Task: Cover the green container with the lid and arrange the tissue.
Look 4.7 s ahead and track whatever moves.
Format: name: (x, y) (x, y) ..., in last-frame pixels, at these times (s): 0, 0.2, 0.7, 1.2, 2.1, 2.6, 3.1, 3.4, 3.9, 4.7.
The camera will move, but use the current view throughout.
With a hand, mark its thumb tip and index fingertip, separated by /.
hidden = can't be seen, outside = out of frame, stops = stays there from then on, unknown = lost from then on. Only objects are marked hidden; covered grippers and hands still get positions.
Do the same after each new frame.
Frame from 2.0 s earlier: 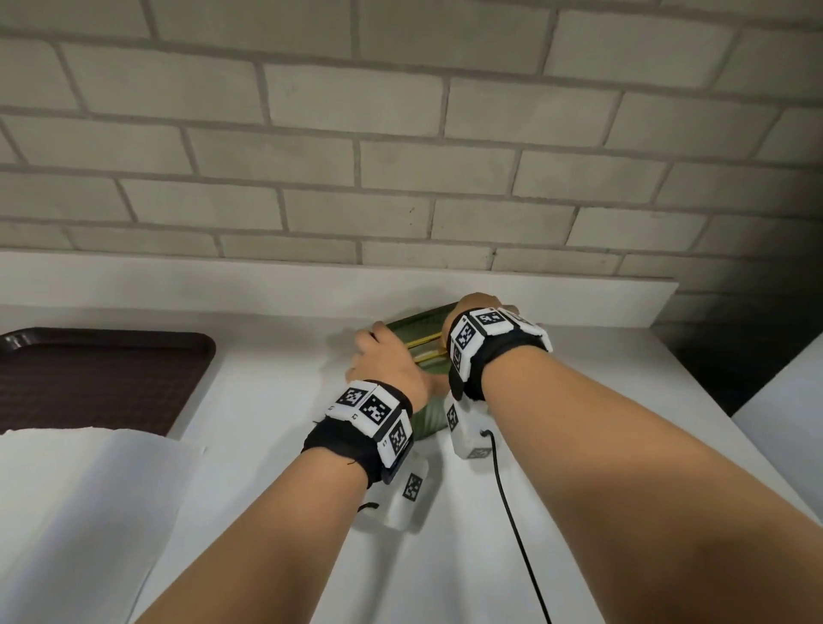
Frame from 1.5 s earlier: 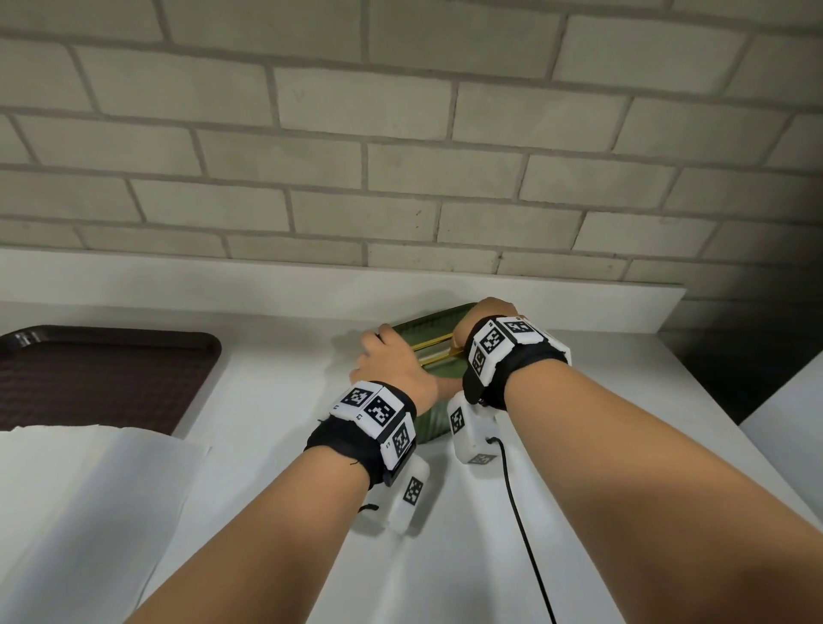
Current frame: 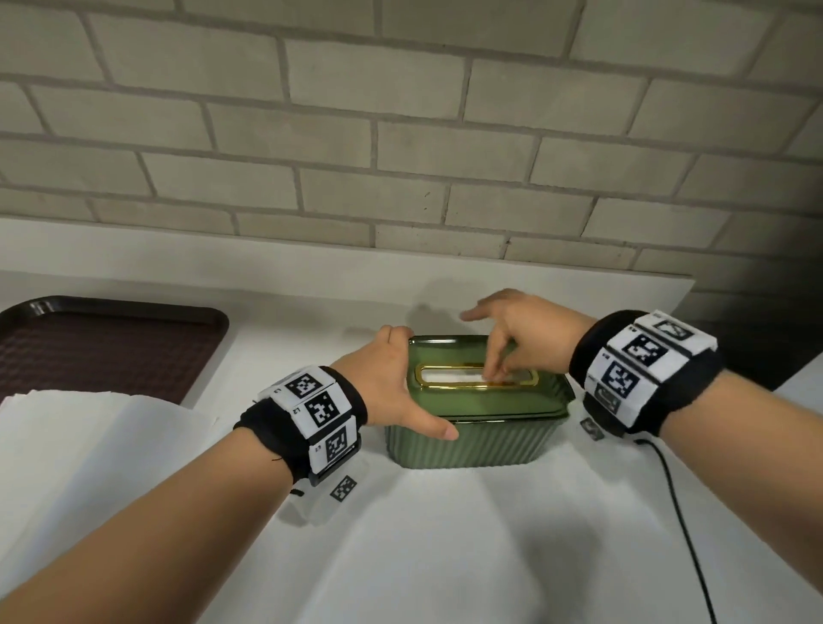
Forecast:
white tissue: (460, 377) (460, 377) (460, 377) (460, 377) (499, 373) (490, 373) (512, 375) (507, 378) (501, 374) (514, 376)
left hand: (458, 436)/(421, 333) (452, 439)/(421, 336) (451, 441)/(423, 337) (453, 431)/(425, 333) (462, 390)/(456, 402) (475, 357)/(457, 375) (490, 390)/(480, 384) (492, 389)/(476, 384) (496, 399)/(486, 362) (511, 373)/(492, 367)
right hand: (493, 372)/(475, 371) (487, 388)/(446, 388) (477, 392)/(461, 389) (496, 377)/(486, 386) (505, 392)/(491, 387) (500, 388)/(492, 391) (524, 395)/(491, 385) (485, 377)/(461, 347) (488, 401)/(480, 368) (506, 391)/(510, 373)

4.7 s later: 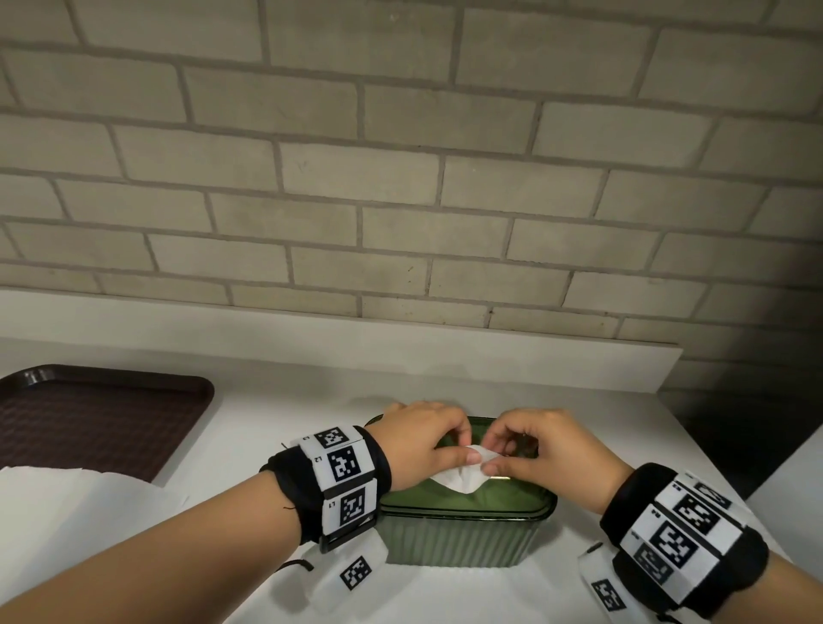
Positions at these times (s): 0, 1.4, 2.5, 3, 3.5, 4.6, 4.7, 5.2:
green ribbed tissue box with lid: (458, 499) (458, 499) (458, 499) (458, 499) (458, 499) (454, 499) (456, 500) (441, 472)
white tissue: (465, 471) (468, 466) (461, 459) (452, 434) (454, 432) (450, 432) (450, 432) (440, 408)
left hand: (484, 454)/(468, 446) (434, 460)/(470, 458) (448, 485)/(470, 395) (423, 447)/(414, 417) (417, 412)/(403, 413) (364, 446)/(360, 448) (363, 449)/(371, 459) (363, 417)/(376, 425)
right hand: (481, 473)/(482, 455) (480, 486)/(462, 442) (510, 451)/(504, 439) (495, 458)/(502, 414) (507, 432)/(514, 401) (551, 458)/(539, 462) (544, 461)/(522, 472) (514, 443)/(491, 460)

